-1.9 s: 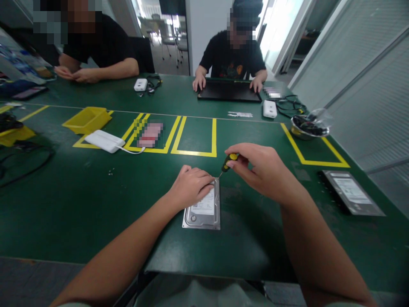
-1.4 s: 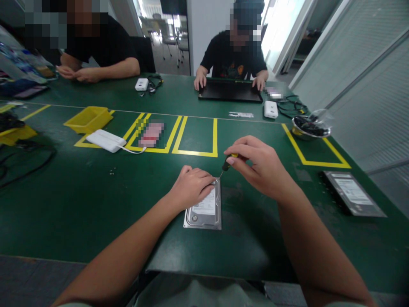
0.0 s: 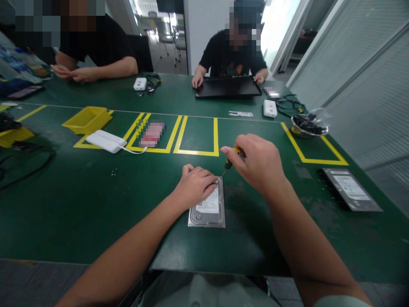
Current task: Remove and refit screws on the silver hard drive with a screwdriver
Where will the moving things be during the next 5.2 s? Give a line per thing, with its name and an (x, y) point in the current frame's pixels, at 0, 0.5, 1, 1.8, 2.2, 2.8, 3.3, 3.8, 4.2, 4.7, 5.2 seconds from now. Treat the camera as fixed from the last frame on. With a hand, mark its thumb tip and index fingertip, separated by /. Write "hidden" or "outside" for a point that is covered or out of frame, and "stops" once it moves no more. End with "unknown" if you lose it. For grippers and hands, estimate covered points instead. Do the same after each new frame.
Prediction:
right hand: (223, 149)/(237, 155) (235, 149)/(227, 149) (237, 151)/(228, 151) (243, 153)/(227, 150) (243, 152)/(227, 149) (233, 153)/(227, 148) (237, 151)/(226, 147) (234, 152)/(227, 153) (241, 151)/(225, 148) (240, 150)/(224, 148) (222, 151)/(234, 154)

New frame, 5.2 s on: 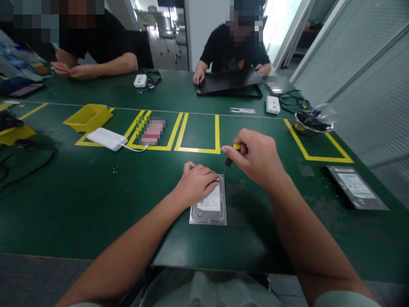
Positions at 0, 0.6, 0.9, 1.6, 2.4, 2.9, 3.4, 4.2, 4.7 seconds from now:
right hand: (224, 148)/(236, 151) (239, 147)/(228, 143) (243, 148)/(228, 144) (244, 147)/(227, 145) (232, 149)/(231, 146) (225, 145)/(238, 149) (237, 147)/(226, 140) (229, 149)/(230, 148) (226, 145)/(238, 149)

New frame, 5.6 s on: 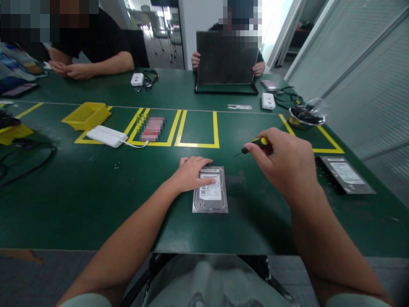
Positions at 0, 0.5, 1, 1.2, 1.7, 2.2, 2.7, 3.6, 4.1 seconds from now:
black and yellow screwdriver: (251, 148) (255, 166) (250, 166) stops
silver hard drive: (210, 188) (210, 189) (210, 188) (209, 188) (210, 188) (210, 187) (209, 183) stops
left hand: (215, 180)/(213, 163) (209, 188)/(206, 168) (210, 186)/(206, 169) (210, 185)/(206, 168) (211, 184)/(206, 168) (210, 183)/(205, 168) (208, 180)/(203, 156) (207, 175)/(202, 154) (207, 177)/(203, 154)
right hand: (249, 145)/(259, 142) (253, 170)/(263, 169) (251, 171)/(257, 170) (250, 170)/(256, 169) (247, 171)/(255, 167) (219, 221)/(217, 190) (216, 208)/(213, 186) (201, 205)/(207, 187) (204, 205)/(207, 186)

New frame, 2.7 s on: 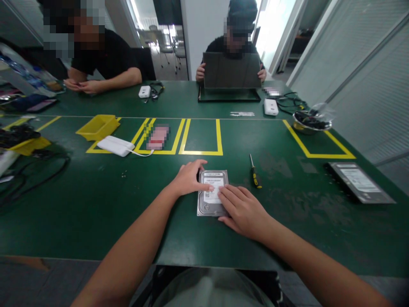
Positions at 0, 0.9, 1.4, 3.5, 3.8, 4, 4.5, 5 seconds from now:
left hand: (212, 188)/(207, 164) (211, 183)/(205, 162) (211, 185)/(206, 162) (126, 170)/(124, 170) unknown
right hand: (221, 218)/(217, 195) (205, 215)/(211, 196) (208, 215)/(211, 195) stops

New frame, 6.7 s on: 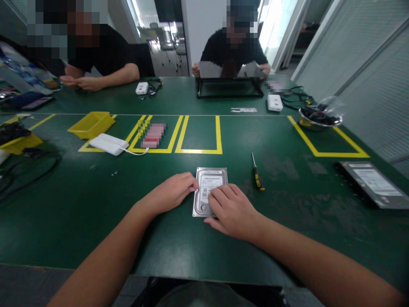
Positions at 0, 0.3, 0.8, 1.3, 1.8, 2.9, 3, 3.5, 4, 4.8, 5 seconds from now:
right hand: (206, 221)/(209, 201) (206, 221)/(209, 201) (207, 221)/(209, 202) (207, 221)/(210, 202) (208, 220)/(207, 200) (208, 218)/(205, 201) (208, 218)/(205, 201) (208, 219)/(205, 202) (210, 212)/(210, 200) (257, 180)/(259, 174) (257, 184)/(259, 175)

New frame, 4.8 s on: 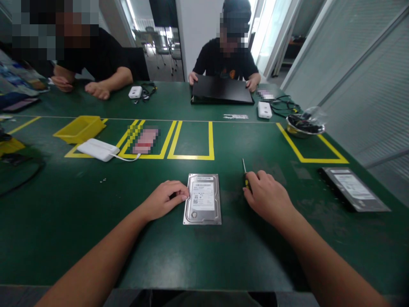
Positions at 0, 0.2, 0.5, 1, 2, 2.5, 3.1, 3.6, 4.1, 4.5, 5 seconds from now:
black and yellow screwdriver: (246, 179) (246, 180) (246, 180) (246, 171) (208, 178) (189, 182) (188, 180) (187, 180) (184, 184) (183, 186) (183, 188)
right hand: (246, 187)/(248, 181) (246, 190)/(248, 181) (245, 191)/(245, 180) (243, 182)/(242, 175) (202, 180)/(207, 158) (184, 179)/(186, 167) (183, 176)/(185, 168) (184, 176)/(187, 166) (184, 183)/(179, 172) (189, 185)/(175, 180) (189, 189)/(174, 183)

